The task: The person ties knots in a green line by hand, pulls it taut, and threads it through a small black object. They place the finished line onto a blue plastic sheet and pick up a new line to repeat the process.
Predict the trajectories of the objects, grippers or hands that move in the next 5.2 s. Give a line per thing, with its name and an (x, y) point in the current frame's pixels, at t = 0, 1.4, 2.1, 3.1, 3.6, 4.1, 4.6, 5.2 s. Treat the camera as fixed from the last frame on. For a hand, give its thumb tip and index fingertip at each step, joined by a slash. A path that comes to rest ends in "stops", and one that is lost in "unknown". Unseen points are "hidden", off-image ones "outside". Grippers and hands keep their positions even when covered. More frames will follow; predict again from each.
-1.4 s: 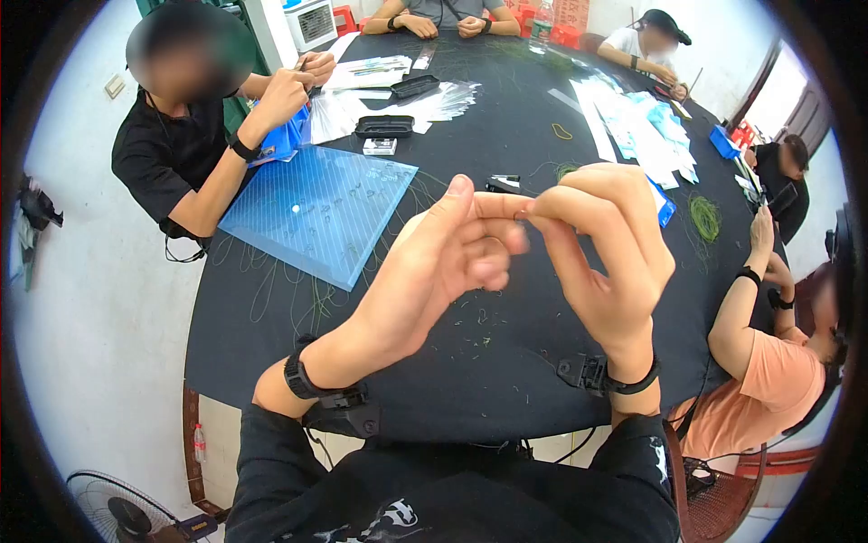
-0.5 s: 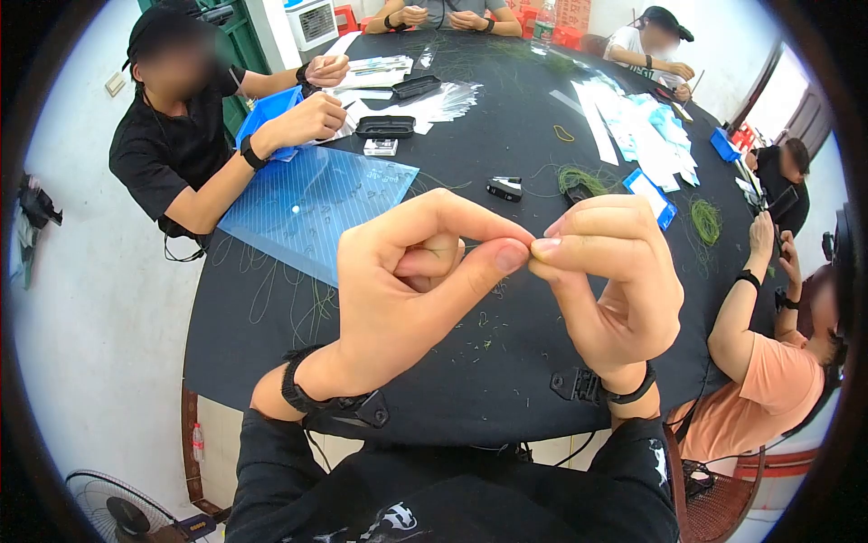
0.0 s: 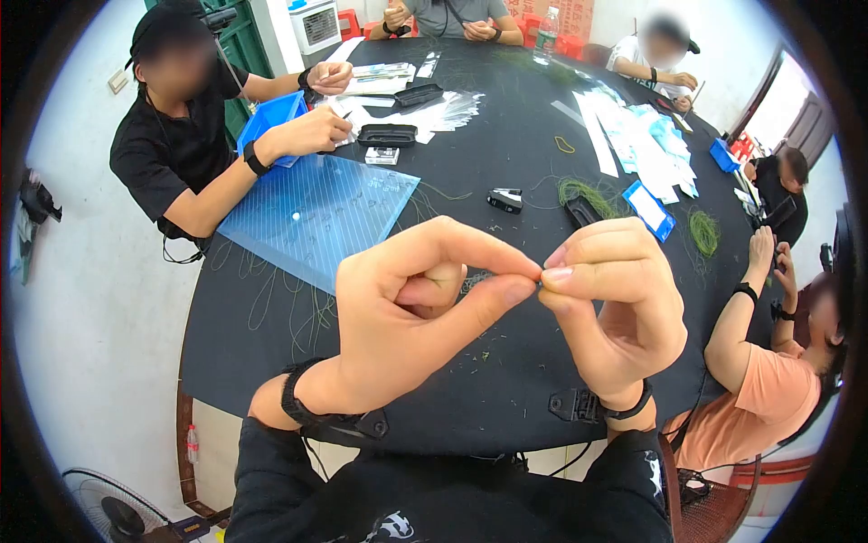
thin green fishing line: (538, 282) (577, 319) (559, 308) (539, 317) (512, 329) (558, 303) (519, 296) (534, 300)
small black hook: (538, 284) (505, 266) (536, 331) (539, 330) (514, 297) (544, 332) (521, 304) (533, 279)
left hand: (512, 289)/(514, 261) (481, 264)/(478, 235) (518, 335)/(494, 311) (522, 335)/(491, 328) (494, 302)/(472, 296) (501, 327)/(513, 332) (489, 286)/(479, 294) (494, 276)/(501, 261)
right hand: (531, 290)/(553, 268) (734, 300)/(743, 266) (602, 305)/(632, 290) (561, 288)/(569, 277) (508, 374)/(526, 359) (584, 319)/(594, 302) (491, 307)/(499, 302) (534, 345)/(536, 333)

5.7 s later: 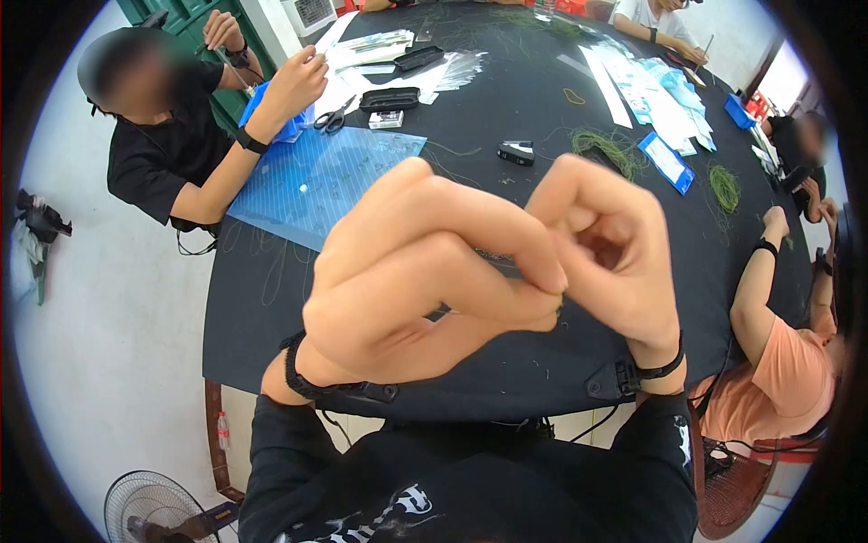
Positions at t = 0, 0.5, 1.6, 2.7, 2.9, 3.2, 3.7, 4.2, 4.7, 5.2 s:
thin green fishing line: (560, 299) (537, 275) (564, 256) (553, 266) (530, 287) (513, 309) (577, 374) (557, 350) (534, 348) (564, 334)
small black hook: (559, 311) (533, 234) hidden hidden (530, 293) (522, 270) hidden hidden hidden hidden
left hand: (516, 292)/(514, 300) (484, 231)/(497, 237) (516, 253)/(520, 250) (498, 288)/(500, 328) (461, 270)/(476, 293) (471, 265)/(477, 270) (524, 343)/(532, 350) (504, 308)/(505, 345) (468, 322)/(475, 339) (522, 328)/(508, 363)
right hand: (524, 247)/(532, 248) (538, 346)/(538, 340) (595, 269)/(589, 246) (553, 235)/(553, 235) (489, 287)/(505, 288) (510, 364)/(515, 360) (590, 420)/(591, 396) (518, 317)/(526, 307) (520, 414)/(516, 407) (597, 349)/(586, 331)

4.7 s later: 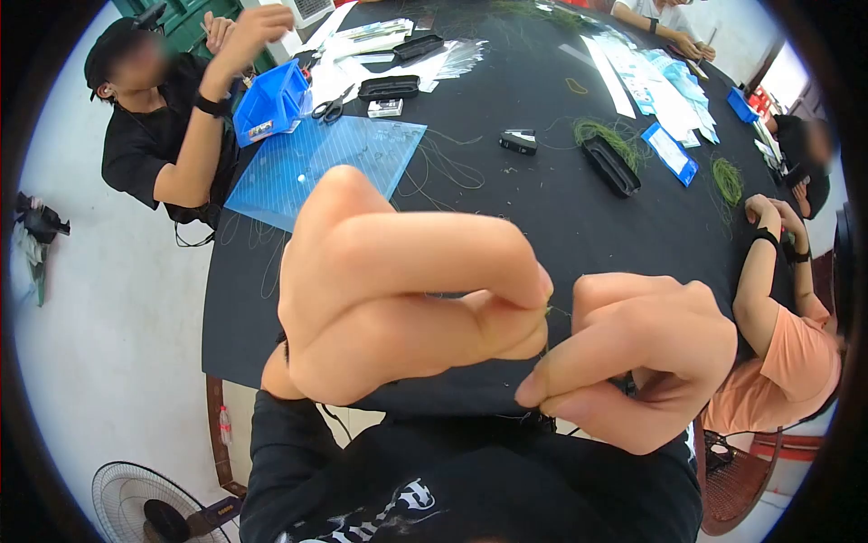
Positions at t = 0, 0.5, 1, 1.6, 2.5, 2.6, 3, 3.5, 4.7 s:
thin green fishing line: (553, 315) (585, 298) (556, 323) (545, 342) (554, 236) (584, 223) (574, 302) (531, 258) hidden
small black hook: hidden hidden (556, 329) (546, 350) (527, 327) hidden hidden hidden hidden
left hand: (478, 290)/(488, 305) (536, 299)/(524, 334) (503, 309)/(519, 325) (521, 325)/(518, 352) (514, 328)/(500, 309) (532, 318)/(548, 315) (565, 308)/(552, 284) (506, 247)/(494, 226) (170, 147)/(183, 127)
right hand: (540, 391)/(537, 381) (629, 305)/(610, 293) (527, 297)/(530, 293) (520, 307)/(528, 307) (580, 178)/(586, 171) (600, 164)/(612, 162) (513, 191)/(497, 151) (528, 271)/(547, 228) (802, 199)/(810, 181)

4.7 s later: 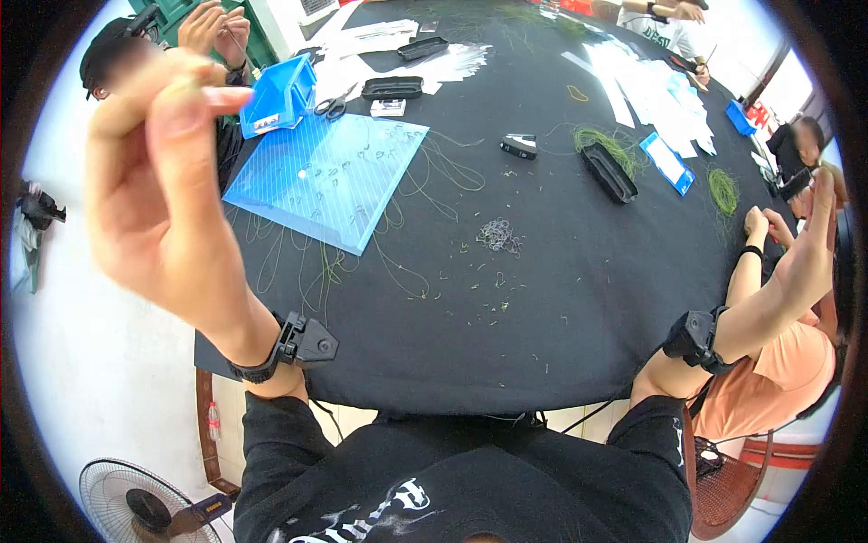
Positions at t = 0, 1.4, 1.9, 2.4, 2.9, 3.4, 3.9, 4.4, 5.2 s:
thin green fishing line: hidden (568, 280) (568, 271) (573, 276) (581, 292) (580, 305) (569, 288) (564, 292) (591, 240)
small black hook: hidden (556, 265) (558, 270) (565, 278) (572, 294) (570, 308) (562, 290) (557, 292) (478, 220)
left hand: (187, 95)/(201, 81) (520, 251)/(523, 231) (532, 280)/(509, 289) (541, 306)/(503, 291) (539, 287)/(535, 267) (541, 305)/(528, 282) (533, 278)/(528, 269) (512, 291)/(514, 274) (476, 231)/(431, 198)
right hand: (797, 197)/(805, 179) (577, 272)/(566, 259) (582, 222)/(585, 210) (585, 275)/(593, 244) (584, 284)/(601, 257) (572, 302)/(592, 261) (572, 279)/(588, 254) (553, 292)/(579, 252) (711, 276)/(721, 260)

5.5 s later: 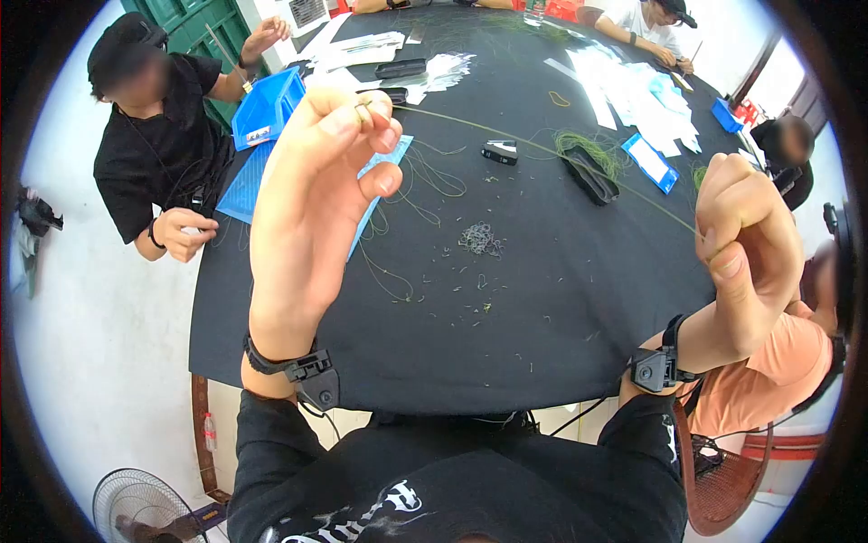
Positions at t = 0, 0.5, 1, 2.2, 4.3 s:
thin green fishing line: (556, 153) (622, 195) (612, 213) (248, 373) (262, 266)
small black hook: (369, 105) (507, 220) (567, 282) hidden hidden
left hand: (338, 126)/(352, 125) (515, 218)/(519, 226) (555, 279)/(557, 285) (212, 400)/(210, 391) (256, 220)/(249, 221)
right hand: (719, 256)/(711, 237) (709, 165)/(687, 171) (708, 202)/(688, 193) (426, 449)/(408, 432) (520, 467)/(475, 440)

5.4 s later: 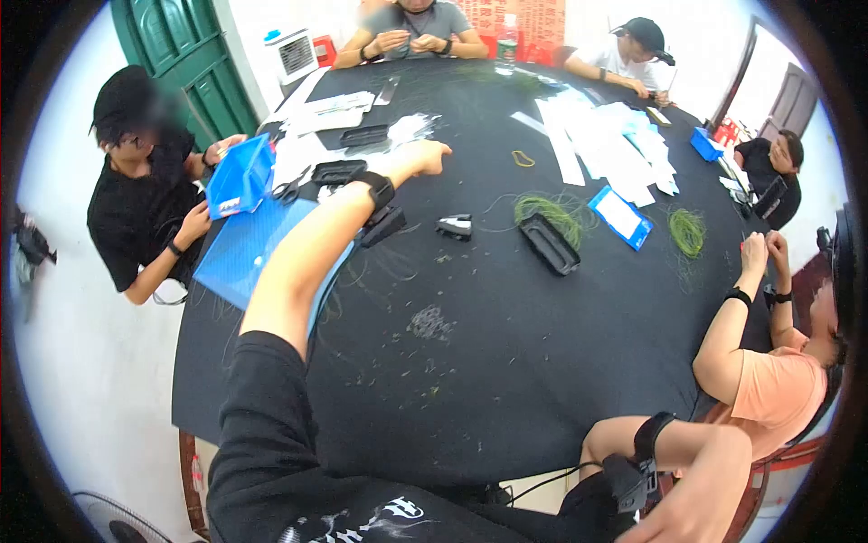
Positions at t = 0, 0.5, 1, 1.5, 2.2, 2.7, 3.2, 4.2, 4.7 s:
thin green fishing line: (458, 143) (479, 115) (481, 127) (476, 349) (420, 414) (358, 368) (368, 356) (352, 372) (368, 356)
left hand: (434, 172)/(445, 157) (456, 133)/(464, 120) (468, 131)/(466, 128) (442, 319)/(452, 314) (331, 374)/(339, 365) (353, 358)/(356, 326) (375, 356)/(366, 317) (350, 355)/(336, 347) (355, 355)/(347, 333)
right hand: outside outside (703, 518)/(694, 512) unknown

